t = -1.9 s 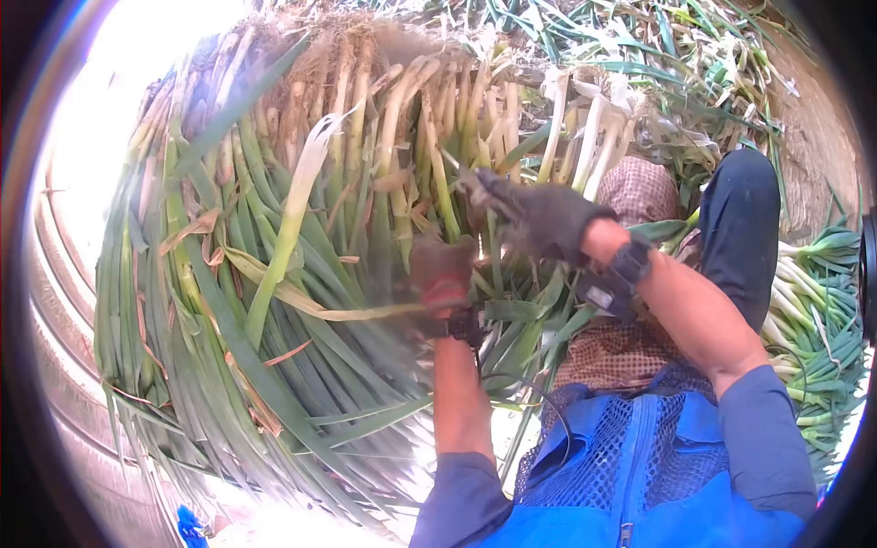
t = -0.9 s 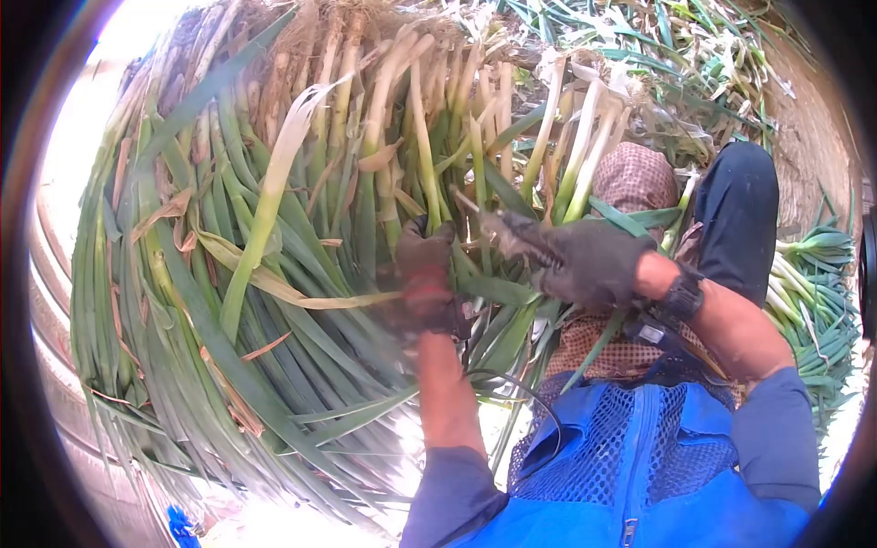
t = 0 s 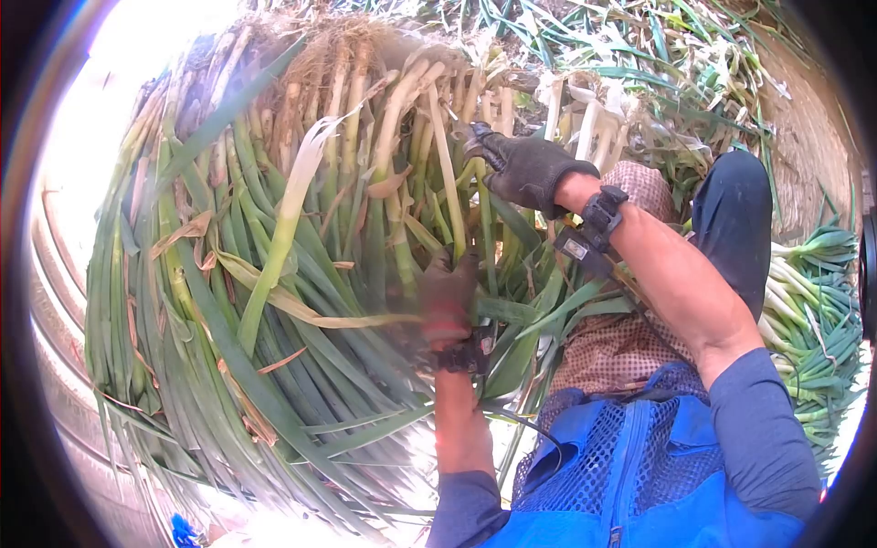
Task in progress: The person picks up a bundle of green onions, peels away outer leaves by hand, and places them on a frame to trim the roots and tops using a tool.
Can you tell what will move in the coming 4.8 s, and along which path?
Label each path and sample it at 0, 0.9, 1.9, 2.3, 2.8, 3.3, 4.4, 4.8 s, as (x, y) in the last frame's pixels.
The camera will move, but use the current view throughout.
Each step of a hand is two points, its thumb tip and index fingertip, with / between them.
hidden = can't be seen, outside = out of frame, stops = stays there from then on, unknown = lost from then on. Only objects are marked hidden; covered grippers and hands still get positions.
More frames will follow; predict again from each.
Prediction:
air gun peeling tool: (480, 142) (518, 183) (539, 230) (519, 277) (519, 285) (511, 168) (514, 141) (525, 145)
slender green onion: (459, 240) (474, 255) stops
thick green onion: (399, 238) (392, 234) (457, 220) (451, 232) (458, 238) (469, 233) (481, 239) (482, 241)
left hand: (470, 250)/(462, 249) (404, 240)/(386, 239) (463, 235)/(439, 237) (454, 244)/(433, 241) (465, 246)/(444, 242) (478, 248)/(465, 243) (492, 260)/(475, 253) (493, 260)/(477, 251)
right hand: (492, 178)/(486, 138) (529, 226)/(525, 173) (558, 283)/(552, 229) (538, 315)/(519, 257) (539, 324)/(522, 262) (521, 208)/(520, 160) (532, 170)/(526, 145) (540, 176)/(533, 141)

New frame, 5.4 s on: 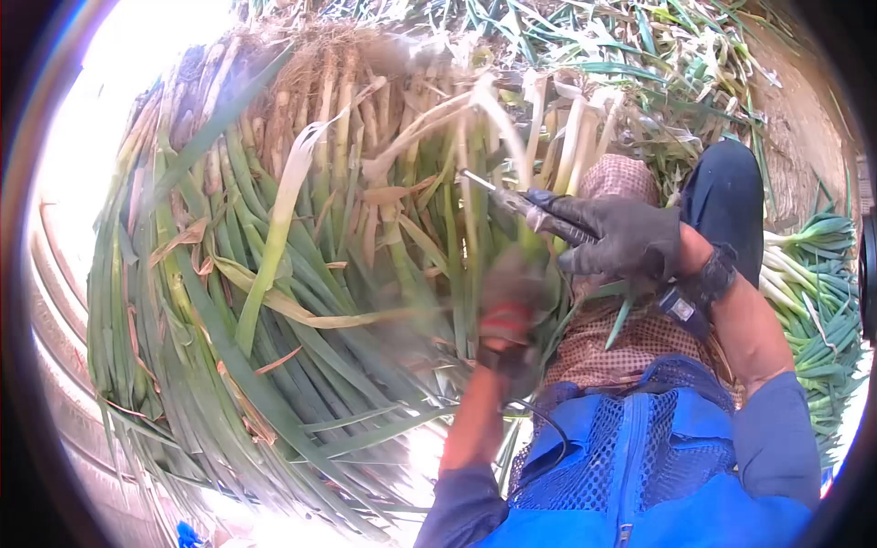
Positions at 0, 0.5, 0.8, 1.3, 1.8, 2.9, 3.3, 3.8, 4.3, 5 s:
air gun peeling tool: (532, 212) (480, 207) (490, 240) (524, 248) (511, 220) (544, 252) (527, 289) (524, 252) (527, 173) (554, 233)
thick green onion: (526, 233) (497, 243) (497, 243) (497, 243) (497, 243) (497, 243) (497, 243) (497, 243) (494, 240) (518, 263)
green onion with loose skin: (393, 240) (368, 216) (381, 189) (441, 177) (428, 220) (467, 244) stops
left hand: (542, 260)/(524, 249) (379, 222)/(351, 209) (387, 197)/(369, 196) (465, 176)/(438, 179) (437, 229)/(418, 217) (465, 250)/(457, 246) (452, 246)/(452, 249) (446, 243)/(445, 252) (468, 250)/(449, 239) (517, 294)/(497, 287)
right hand: (572, 252)/(548, 192) (512, 261)/(484, 200) (516, 287)/(493, 221) (550, 289)/(534, 233) (519, 271)/(514, 216) (562, 302)/(544, 240) (545, 329)/(535, 270) (530, 288)/(523, 232) (525, 203)/(532, 165) (575, 272)/(558, 214)

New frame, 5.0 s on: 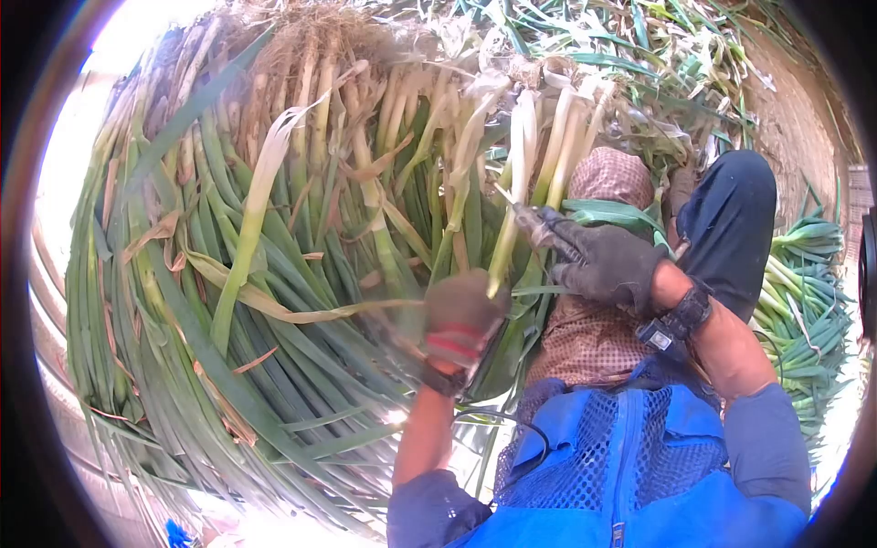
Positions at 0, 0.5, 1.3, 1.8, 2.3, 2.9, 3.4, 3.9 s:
air gun peeling tool: (540, 227) (545, 211) (549, 198) (552, 195) (532, 192) (533, 184) (532, 192) (539, 186)
thick green onion: (502, 258) (488, 224) (488, 224) (488, 224) (488, 224) hidden hidden hidden
green onion with loose skin: (448, 244) (455, 204) (424, 108) hidden hidden hidden hidden hidden
left hand: (499, 288)/(479, 281) (472, 215)/(457, 224) (416, 132)/(404, 127) (399, 107)/(379, 86) (491, 274)/(480, 256) (496, 182)/(495, 192) (370, 108)/(367, 105) (464, 113)/(455, 117)
right hand: (561, 268)/(545, 208) (566, 260)/(554, 200) (574, 252)/(564, 194) (577, 249)/(564, 188) (559, 239)/(542, 176) (556, 231)/(546, 174) (544, 229)/(537, 178) (549, 220)/(548, 173)

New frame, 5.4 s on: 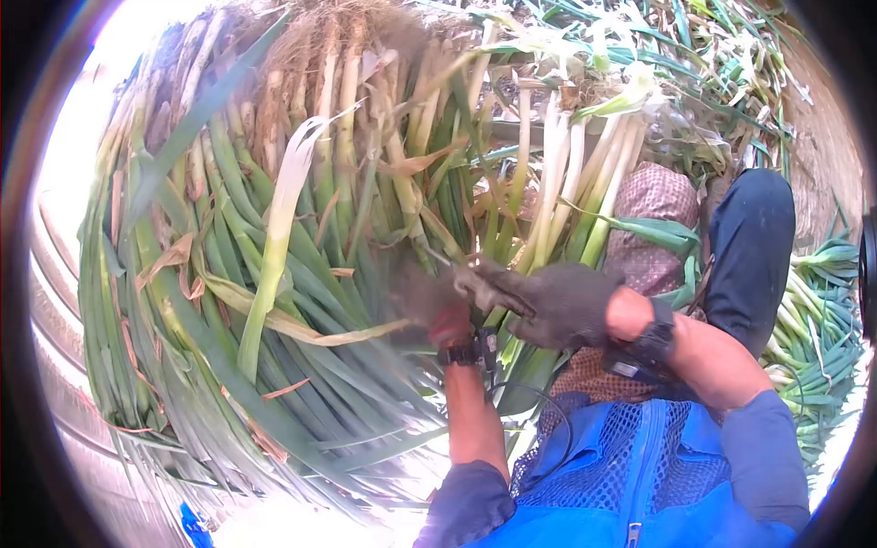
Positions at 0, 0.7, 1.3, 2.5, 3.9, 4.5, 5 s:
air gun peeling tool: (482, 286) (542, 252) (501, 173) (588, 218) (624, 227) (588, 246) (551, 264)
long green onion: (425, 253) (457, 217) (460, 227) (539, 248) (528, 236) stops
torn green onion leaf: hidden hidden hidden hidden (512, 117) (483, 41) (483, 41)
left hand: (449, 265)/(414, 259) (474, 225)/(461, 227) (477, 238)/(454, 223) (536, 291)/(512, 260) (476, 47)/(464, 51) (478, 249)/(469, 238) (458, 267)/(439, 268)
right hand: (518, 318)/(493, 252) (563, 308)/(547, 234) (510, 207)/(501, 145) (616, 271)/(603, 212) (656, 280)/(638, 225) (627, 297)/(604, 227) (583, 310)/(563, 241)

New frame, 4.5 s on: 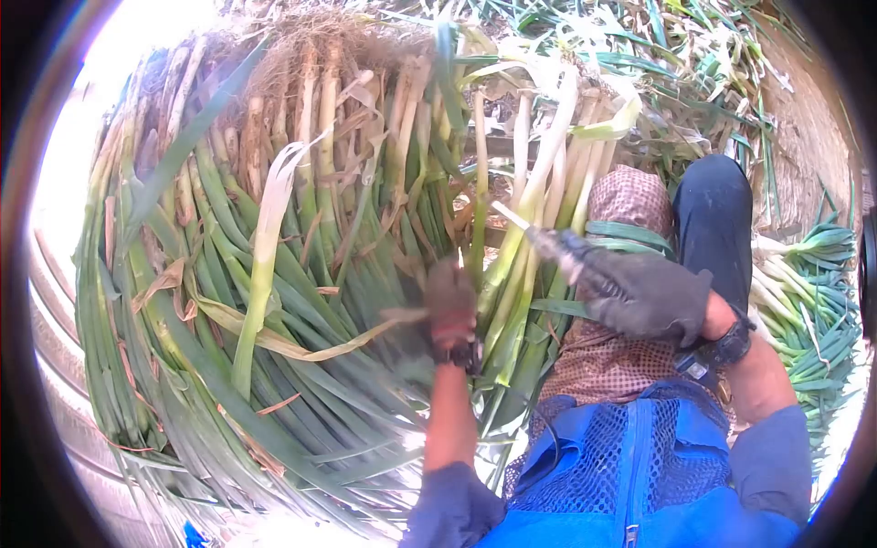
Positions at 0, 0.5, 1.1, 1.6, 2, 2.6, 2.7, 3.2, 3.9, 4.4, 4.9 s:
air gun peeling tool: (562, 253) (527, 274) (501, 276) (465, 249) (452, 115) (462, 121) (467, 111) (530, 204) (517, 232) (553, 222) (503, 218)
thin green onion: hidden (400, 212) (389, 246) (404, 208) (410, 187) (425, 195) (429, 194) (481, 233) (486, 217) stops
stout green onion: hidden hidden (377, 189) (377, 189) (377, 189) (377, 189) (377, 189) (377, 189) (401, 137) (473, 164) (436, 205)
left hand: (460, 262)/(450, 252) (442, 281)/(423, 282) (442, 300)/(422, 293) (410, 224)/(392, 210) (417, 202)/(393, 198) (440, 207)/(419, 213) (440, 210)/(422, 216) (498, 240)/(469, 236) (411, 143)/(397, 143) (492, 172)/(464, 172) (423, 241)/(418, 235)
right hand: (603, 301)/(577, 234) (562, 316)/(539, 250) (538, 311)/(514, 242) (494, 276)/(477, 213) (456, 148)/(451, 123) (478, 146)/(476, 120) (478, 142)/(477, 112) (534, 247)/(524, 181) (545, 281)/(530, 209) (573, 283)/(565, 221) (517, 273)/(508, 213)

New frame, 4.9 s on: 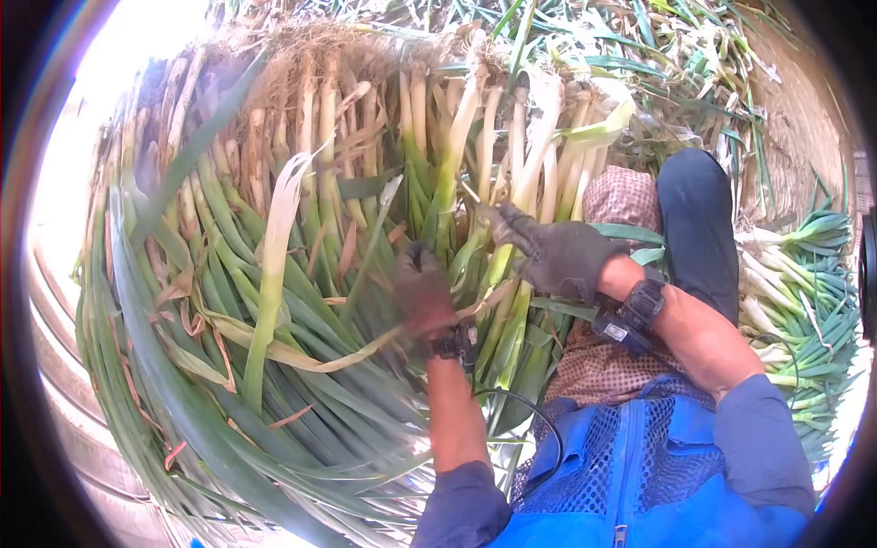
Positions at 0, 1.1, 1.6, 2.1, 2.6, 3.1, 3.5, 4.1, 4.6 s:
air gun peeling tool: (504, 223) (521, 125) (523, 210) (537, 209) (480, 144) (477, 127) (541, 202) (548, 207) (563, 170)
stout green onion: (441, 212) (462, 205) (449, 215) (432, 190) (426, 213) (425, 210) (419, 219) (500, 240) (520, 230)
peeled outer onion leaf: hidden hidden hidden hidden hidden hidden hidden (456, 146) (475, 171)
left hand: (425, 249)/(419, 243) (467, 231)/(441, 224) (459, 235)/(442, 220) (442, 206)/(422, 192) (439, 228)/(418, 211) (436, 233)/(422, 210) (432, 241)/(423, 210) (489, 235)/(484, 237) (496, 213)/(479, 210)
right hand: (520, 276)/(508, 218) (520, 160)/(522, 126) (538, 250)/(522, 188) (557, 279)/(542, 210) (490, 179)/(489, 129) (484, 165)/(482, 134) (570, 260)/(556, 188) (579, 250)/(570, 192) (584, 211)/(576, 163)

